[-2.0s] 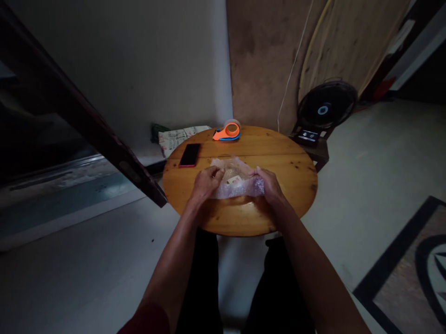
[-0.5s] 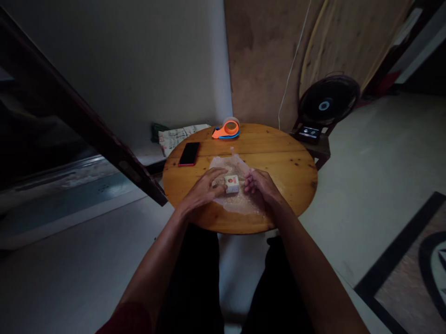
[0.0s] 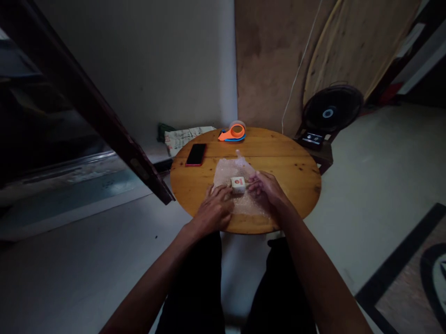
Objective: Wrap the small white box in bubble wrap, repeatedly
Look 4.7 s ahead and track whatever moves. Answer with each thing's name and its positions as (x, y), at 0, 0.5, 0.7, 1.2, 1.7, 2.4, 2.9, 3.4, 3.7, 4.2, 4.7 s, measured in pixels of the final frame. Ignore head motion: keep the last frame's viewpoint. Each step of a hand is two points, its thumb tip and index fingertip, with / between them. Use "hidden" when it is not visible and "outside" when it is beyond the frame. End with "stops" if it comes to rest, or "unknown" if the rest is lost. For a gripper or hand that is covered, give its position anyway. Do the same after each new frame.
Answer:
translucent bubble wrap sheet: (238, 186) (237, 178) (238, 176) (240, 177) (242, 180) (234, 176) (230, 175) (232, 176) (237, 175) (244, 173) (243, 174)
left hand: (229, 213)/(233, 210) (232, 189)/(231, 190) (232, 181)/(232, 182) (233, 180)/(232, 181) (235, 183)/(236, 178) (226, 183)/(227, 179) (221, 184)/(216, 180) (226, 183)/(222, 184) (232, 180)/(229, 181) (235, 185)/(236, 188) (239, 189)/(242, 191)
right hand: (254, 173)/(251, 179) (253, 169)/(248, 176) (253, 174)/(248, 173) (249, 181)/(248, 179) (256, 183)/(252, 180) (241, 191)/(234, 187) (237, 190)/(233, 189) (237, 189)/(232, 188) (239, 189)/(233, 184) (240, 191)/(235, 176) (244, 194)/(236, 179)

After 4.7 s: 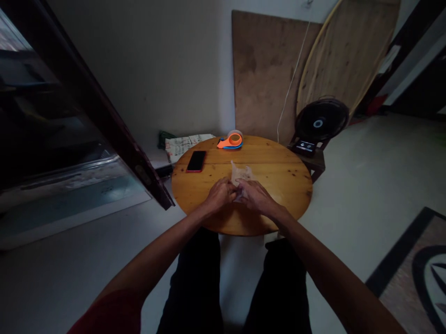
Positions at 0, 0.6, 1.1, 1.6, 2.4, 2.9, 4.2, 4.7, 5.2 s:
translucent bubble wrap sheet: (240, 180) (247, 187) (244, 186) (244, 185) (239, 182) (238, 183) (234, 178) (239, 181) (240, 183)
right hand: (242, 198)/(234, 184) (258, 196)/(262, 188) (252, 194)/(259, 183) (249, 190)/(249, 180) (240, 184)/(245, 176) (240, 193)/(241, 179) (242, 181)/(232, 182) (251, 171)/(244, 171) (243, 170)/(244, 173)

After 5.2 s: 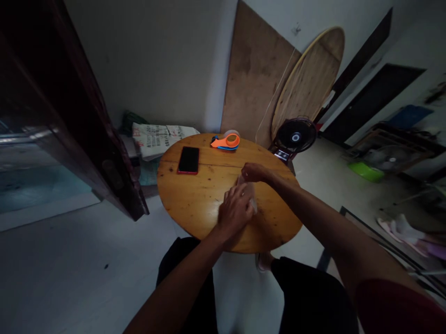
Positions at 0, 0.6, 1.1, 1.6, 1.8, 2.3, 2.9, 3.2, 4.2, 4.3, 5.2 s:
translucent bubble wrap sheet: (247, 190) (246, 187) (247, 186) (250, 185) (249, 185) (250, 195) (250, 204) (249, 205) (247, 206) (248, 203) (246, 208)
small white box: hidden hidden hidden (252, 202) (251, 202) (249, 202) (250, 206) (249, 206) (247, 207) (248, 205) (247, 213)
left hand: (248, 204)/(252, 197) (247, 204)/(253, 200) (248, 205)/(253, 202) (247, 204)/(254, 199) (247, 203)/(252, 197) (244, 202)/(239, 188) (242, 201)/(243, 199) (239, 204)/(244, 199) (242, 207)/(244, 201) (244, 206)/(242, 201) (253, 212)/(252, 200)
right hand: (248, 176)/(246, 178) (250, 181)/(254, 177) (244, 183)/(248, 183) (249, 178)/(253, 180) (251, 181)/(256, 182) (255, 190)/(261, 190) (253, 208)/(250, 204) (254, 211)/(250, 206) (253, 210)/(249, 203) (253, 206)/(250, 201) (251, 215)/(245, 200)

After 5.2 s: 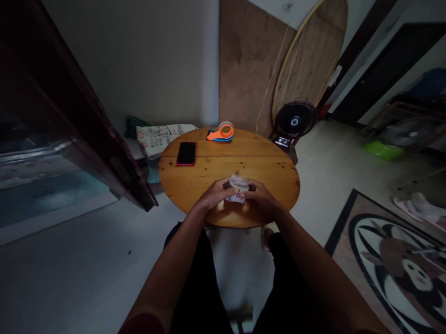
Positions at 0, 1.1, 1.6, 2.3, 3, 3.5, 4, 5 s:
small white box: (238, 194) (236, 193) (237, 194) (236, 193) (228, 191) (231, 191) (235, 190) (236, 191)
left hand: (241, 192)/(242, 183) (238, 189)/(238, 183) (239, 191)/(240, 184) (240, 189)/(240, 184) (234, 181)/(233, 181) (236, 185)/(234, 181) (236, 186)/(234, 173) (237, 185)/(234, 174)
right hand: (241, 195)/(236, 183) (238, 193)/(240, 179) (248, 189)/(247, 179) (244, 182)/(242, 182) (235, 193)/(231, 188) (237, 196)/(231, 192) (243, 188)/(244, 178) (238, 192)/(241, 183)

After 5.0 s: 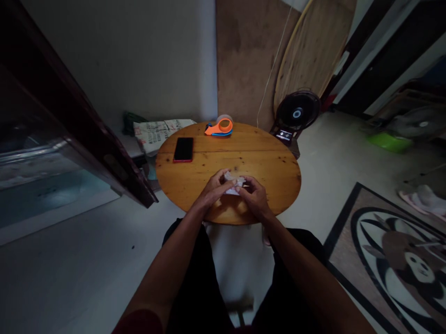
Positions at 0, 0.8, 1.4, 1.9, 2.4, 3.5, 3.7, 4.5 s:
left hand: (235, 181)/(232, 170) (237, 187)/(232, 169) (236, 187)/(232, 169) (236, 187)/(232, 168) (234, 181)/(228, 170) (227, 177)/(228, 173) (226, 178)/(227, 174) (231, 181)/(228, 170)
right hand: (237, 188)/(239, 179) (240, 186)/(243, 177) (240, 186)/(243, 177) (241, 187)/(246, 176) (246, 182)/(246, 175) (244, 187)/(243, 181) (248, 185)/(246, 183) (243, 187)/(246, 176)

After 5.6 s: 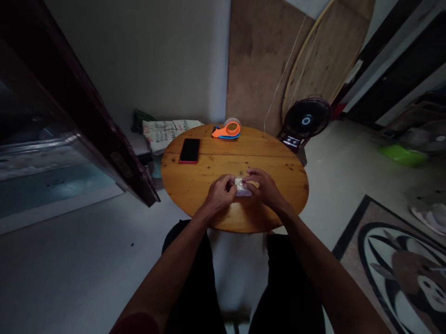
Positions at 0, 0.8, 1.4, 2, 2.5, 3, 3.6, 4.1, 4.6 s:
translucent bubble wrap sheet: (242, 186) (242, 185) (242, 186) (241, 180) (245, 177) (243, 177) (249, 180) (248, 182) (248, 174)
left hand: (233, 187)/(237, 184) (233, 187)/(237, 184) (237, 188)/(236, 183) (239, 190)/(237, 176) (242, 190)/(241, 182) (243, 193)/(242, 182) (240, 188)/(239, 179) (245, 172)/(247, 171) (236, 166)/(238, 160)
right hand: (245, 184)/(243, 182) (246, 182)/(244, 177) (240, 173)/(240, 173) (243, 164)/(243, 166) (249, 149)/(249, 152) (242, 166)/(245, 163) (259, 172)/(258, 173) (254, 169)/(252, 169) (259, 158)/(258, 162)

